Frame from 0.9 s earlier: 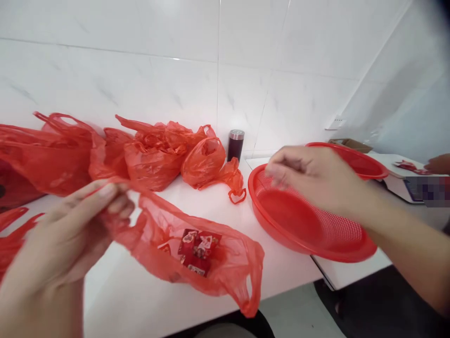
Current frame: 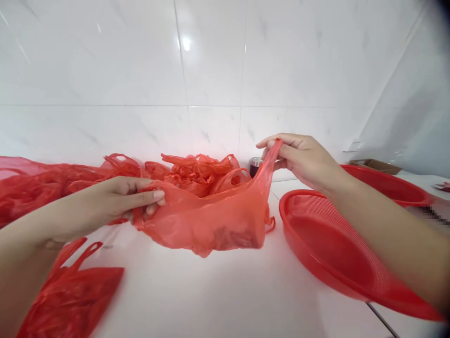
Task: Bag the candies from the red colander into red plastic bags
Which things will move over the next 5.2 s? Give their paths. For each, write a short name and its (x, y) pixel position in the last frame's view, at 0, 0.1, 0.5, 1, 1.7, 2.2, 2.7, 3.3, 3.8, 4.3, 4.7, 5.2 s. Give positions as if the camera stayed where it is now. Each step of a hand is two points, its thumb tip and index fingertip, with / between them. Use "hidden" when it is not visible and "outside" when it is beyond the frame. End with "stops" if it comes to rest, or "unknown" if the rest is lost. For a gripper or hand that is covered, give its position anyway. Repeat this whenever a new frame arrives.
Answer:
red plastic bag: (207, 221) (203, 221) (230, 225) (234, 247) (234, 244) (233, 259) (218, 244) (219, 248) (221, 249) (221, 253) (221, 253) (218, 259)
right hand: (266, 146)/(259, 150) (260, 153)/(256, 155) (256, 157)/(253, 152) (227, 196)/(221, 186) (238, 210)/(225, 210) (235, 223)/(237, 237) (229, 236)/(235, 237) (235, 240)/(239, 239) (236, 244)/(237, 243) (237, 246)/(241, 241) stops

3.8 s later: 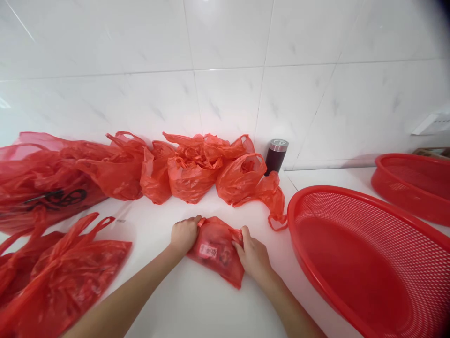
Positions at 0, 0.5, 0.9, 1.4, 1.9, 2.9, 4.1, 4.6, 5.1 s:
red plastic bag: (218, 249) (219, 253) (217, 256) (214, 259) (210, 256) hidden hidden hidden hidden
left hand: (196, 225)/(199, 225) (199, 221)/(199, 222) (200, 218)/(208, 214) (198, 217)/(200, 225) (187, 219)/(185, 225) unknown
right hand: (238, 242)/(240, 241) (239, 245)/(243, 240) (237, 245)/(245, 238) (237, 245)/(246, 241) (238, 247)/(246, 242) (232, 244)/(237, 237) (208, 266)/(214, 257) outside outside

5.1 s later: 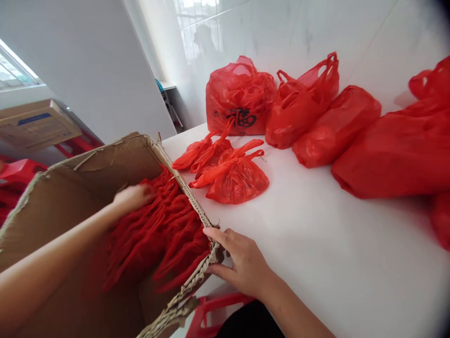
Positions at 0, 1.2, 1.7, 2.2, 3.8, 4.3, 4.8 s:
tied red bag of candies: (238, 180) (147, 251) (141, 276) (143, 278) hidden hidden hidden
tied red bag of candies: (217, 160) (217, 160) (217, 160) (217, 160) hidden hidden (136, 277)
right hand: (208, 271)/(206, 231) (211, 268)/(207, 230) (211, 267)/(207, 230) (211, 267)/(207, 229) (216, 262)/(208, 230) stops

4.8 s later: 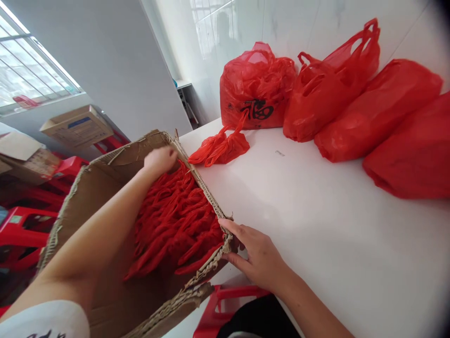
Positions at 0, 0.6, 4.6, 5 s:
left hand: (186, 150)/(183, 146) (219, 130)/(220, 134) unknown
right hand: (225, 254)/(219, 222) (225, 257)/(218, 222) (248, 266)/(242, 225) unknown

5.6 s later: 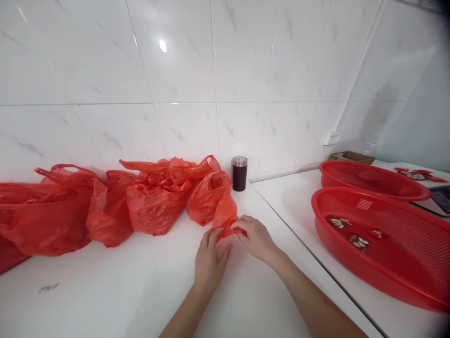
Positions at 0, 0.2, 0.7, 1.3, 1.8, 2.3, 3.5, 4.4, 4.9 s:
red colander: (385, 242) (385, 242) (385, 242) (385, 242) (385, 242) (385, 242) hidden (312, 230) (306, 210)
crumpled red plastic bag: (225, 216) (229, 227) (242, 247) (242, 262) (240, 262) (244, 265) (243, 283) (244, 304) (267, 301)
pile of wrapped candies: (353, 233) (353, 233) (353, 233) (353, 233) (353, 233) (353, 233) hidden (292, 221) (278, 211)
left hand: (227, 246)/(224, 232) (209, 242)/(214, 234) (219, 236)/(225, 241) (229, 250)/(221, 224) (227, 248)/(218, 227) (225, 251)/(218, 228) (212, 277)/(202, 237) (212, 292)/(207, 249) (239, 238)/(240, 227)
right hand: (241, 229)/(232, 230) (254, 234)/(244, 234) (267, 268)/(259, 258) (278, 310)/(262, 265) (269, 300)/(261, 270) (270, 299)/(261, 276) unknown

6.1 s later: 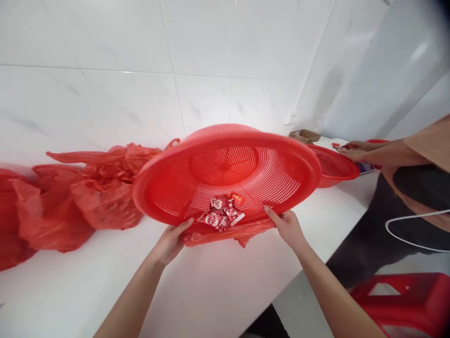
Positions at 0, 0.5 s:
red colander: (227, 177) (237, 171)
crumpled red plastic bag: (229, 235) (238, 236)
pile of wrapped candies: (221, 213) (243, 244)
left hand: (195, 219)/(200, 214) (196, 208)/(201, 203)
right hand: (265, 208)/(263, 212) (274, 201)/(271, 205)

